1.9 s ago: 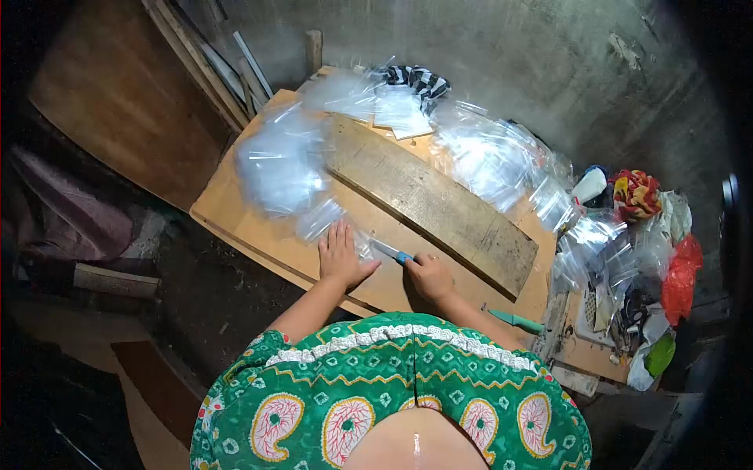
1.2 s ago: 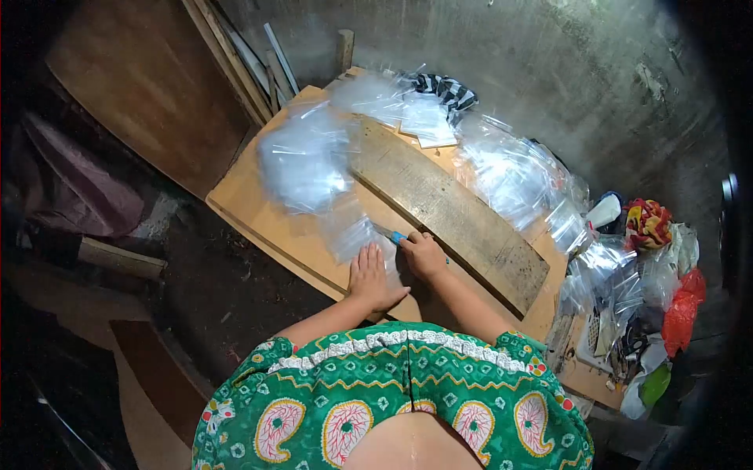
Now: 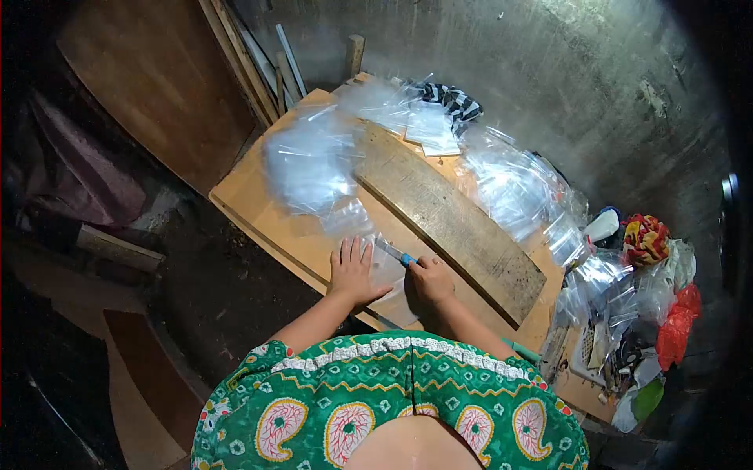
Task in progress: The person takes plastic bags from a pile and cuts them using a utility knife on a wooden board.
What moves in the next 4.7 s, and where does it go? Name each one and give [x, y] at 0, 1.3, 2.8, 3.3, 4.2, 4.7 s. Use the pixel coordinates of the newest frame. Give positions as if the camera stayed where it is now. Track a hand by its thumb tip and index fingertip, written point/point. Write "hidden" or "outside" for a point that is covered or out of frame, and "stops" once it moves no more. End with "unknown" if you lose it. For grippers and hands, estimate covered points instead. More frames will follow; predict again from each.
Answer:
blue utility knife: [407, 260] [463, 231] [432, 245] [419, 268] [413, 282] [415, 275]
clear plastic bag: hidden [428, 128] [348, 210] [349, 230] [360, 239] [361, 243]
right hand: [415, 273]/[412, 267] [461, 239]/[463, 230] [436, 255]/[433, 246] [427, 276]/[423, 271] [420, 292]/[419, 288] [421, 286]/[420, 283]

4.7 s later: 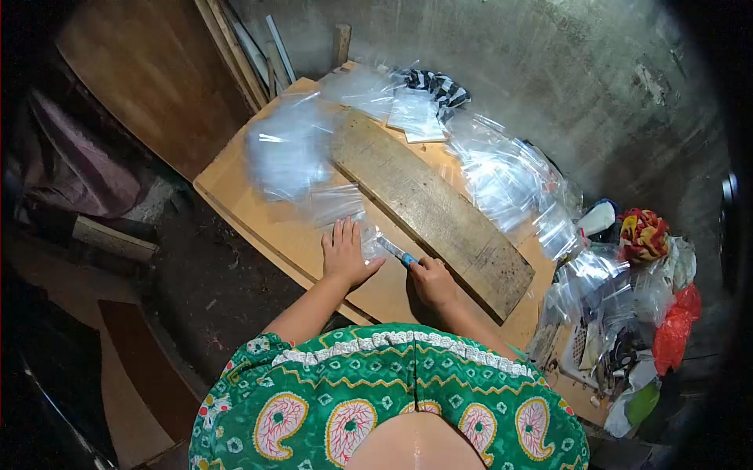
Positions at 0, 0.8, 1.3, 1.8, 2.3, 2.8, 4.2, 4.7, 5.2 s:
blue utility knife: [408, 260] [411, 269] [424, 287] [404, 250] [400, 241] [432, 218] [450, 227] [449, 223] [445, 217]
clear plastic bag: [349, 223] [371, 266] [375, 268] [374, 269] [371, 262] [309, 186] hidden hidden hidden
clear plastic bag: hidden hidden hidden hidden hidden hidden [423, 114] [352, 153] [363, 166]
left hand: [380, 259]/[354, 222] [390, 295]/[386, 281] [398, 316]/[389, 274] [400, 320]/[394, 280] [383, 281]/[369, 242] [316, 226]/[322, 218] [418, 106]/[415, 99] [348, 223]/[342, 204] [354, 213]/[352, 212]
right hand: [414, 272]/[413, 268] [418, 280]/[416, 276] [430, 298]/[428, 293] [410, 261]/[409, 257] [406, 250]/[405, 248] [432, 227]/[429, 219] [450, 239]/[451, 228] [448, 234]/[449, 224] [448, 227]/[446, 217]

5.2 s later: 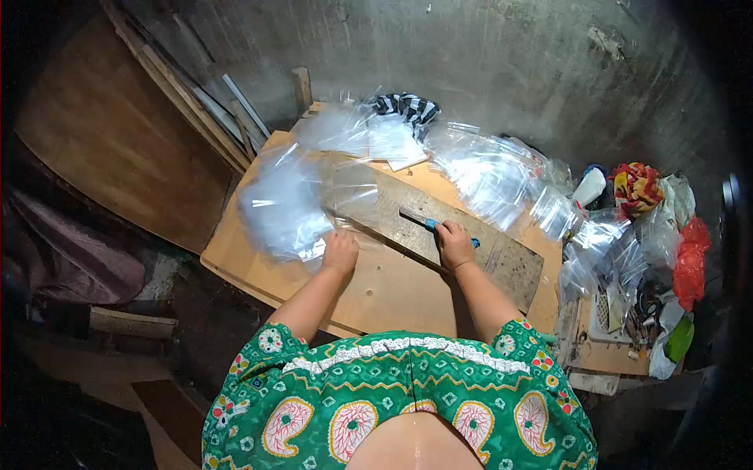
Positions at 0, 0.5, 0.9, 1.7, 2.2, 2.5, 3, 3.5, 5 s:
blue utility knife: [437, 227] [435, 227] [420, 245] [415, 278] [416, 282] [423, 282] [396, 261] [413, 274] [401, 269]
clear plastic bag: [351, 200] [335, 184] [300, 192] [353, 258] [363, 267] [363, 271] [368, 284] [370, 282] hidden
left hand: [353, 244]/[351, 243] [297, 172]/[296, 173] [299, 205]/[298, 208] [374, 285]/[372, 286] [393, 294]/[365, 257] [395, 295]/[363, 260] [411, 311]/[378, 276] [389, 288]/[362, 257] unknown
right hand: [441, 235]/[437, 226] [440, 235]/[435, 226] [430, 254]/[422, 244] [422, 287]/[417, 281] [424, 292]/[421, 287] [431, 291]/[427, 287] [404, 269]/[400, 264] [423, 283]/[418, 278] [407, 279]/[403, 273]

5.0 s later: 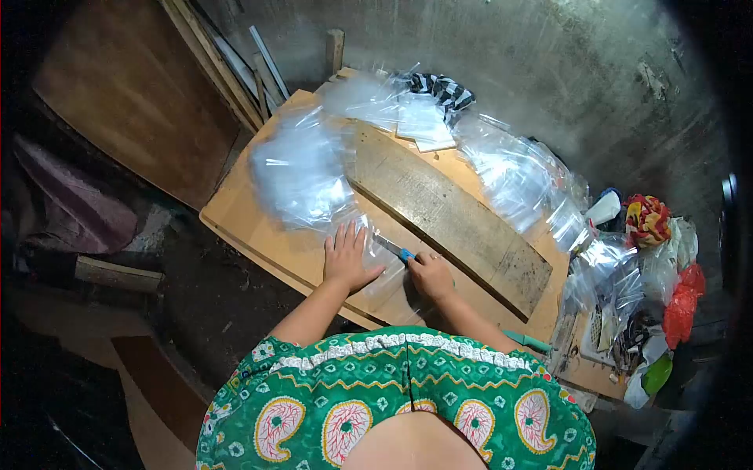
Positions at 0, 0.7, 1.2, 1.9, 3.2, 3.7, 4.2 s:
blue utility knife: [407, 256] [435, 222] [464, 226] [466, 232] [428, 259] [428, 270] [424, 284]
clear plastic bag: hidden [346, 225] [314, 126] hidden hidden hidden hidden
clear plastic bag: hidden hidden hidden [467, 140] [356, 209] [374, 232] [367, 247]
right hand: [412, 268]/[409, 260] [436, 232]/[433, 222] [462, 235]/[463, 226] [463, 241]/[466, 233] [434, 270]/[430, 261] [434, 278]/[430, 273] [431, 294]/[428, 287]

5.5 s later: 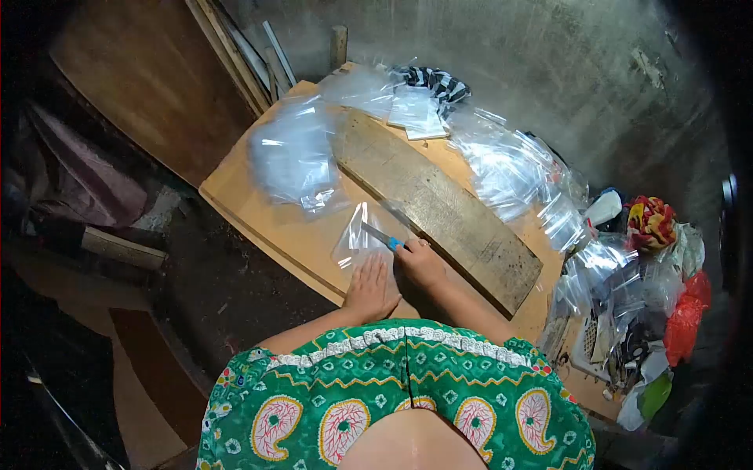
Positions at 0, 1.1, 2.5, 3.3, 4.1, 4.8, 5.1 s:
blue utility knife: [397, 246] [407, 273] [395, 243] [437, 207] [442, 225] [428, 203] [435, 215]
clear plastic bag: [367, 248] [383, 264] [358, 250] [299, 161] hidden hidden hidden
clear plastic bag: hidden hidden hidden hidden [502, 175] [503, 179] [493, 142]
left hand: [393, 291]/[379, 257] [381, 211]/[374, 202] [379, 271]/[354, 232] [292, 194]/[297, 188] [482, 198]/[485, 177] [491, 219]/[494, 211] [465, 150]/[466, 148]
right hand: [403, 257]/[402, 251] [414, 286]/[410, 275] [401, 256]/[401, 252] [435, 213]/[435, 208] [435, 236]/[437, 228] [427, 224]/[432, 206] [426, 222]/[426, 211]

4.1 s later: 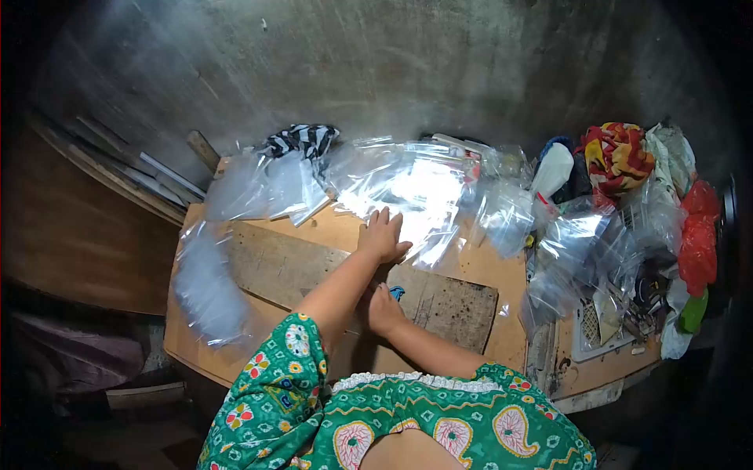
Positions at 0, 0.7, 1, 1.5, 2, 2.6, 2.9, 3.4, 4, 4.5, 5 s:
blue utility knife: [376, 290] [340, 295] [356, 295] [347, 288] [354, 284] [367, 359] [369, 355] [372, 352] [380, 343] [352, 318] [360, 330]
clear plastic bag: [418, 202] [420, 207] [385, 180] [236, 256] [276, 336] [282, 332] [281, 326] [304, 332] [305, 322] [320, 335] [334, 340]
left hand: [406, 240]/[400, 214] [424, 257]/[425, 246] [359, 208]/[360, 205] [209, 278]/[212, 268] [302, 358]/[294, 347] [312, 347]/[308, 349] [317, 345]/[313, 348] [345, 361]/[339, 356] [349, 349]/[315, 318] [366, 367]/[339, 338] [353, 355]/[327, 326]
right hand: [373, 307]/[374, 294] [347, 316]/[347, 293] [351, 308]/[346, 296] [353, 296]/[349, 290] [361, 291]/[355, 286] [379, 365]/[370, 361] [379, 362]/[373, 357] [382, 361]/[380, 357] [387, 352]/[386, 348] [361, 326]/[357, 321] [371, 339]/[369, 336]

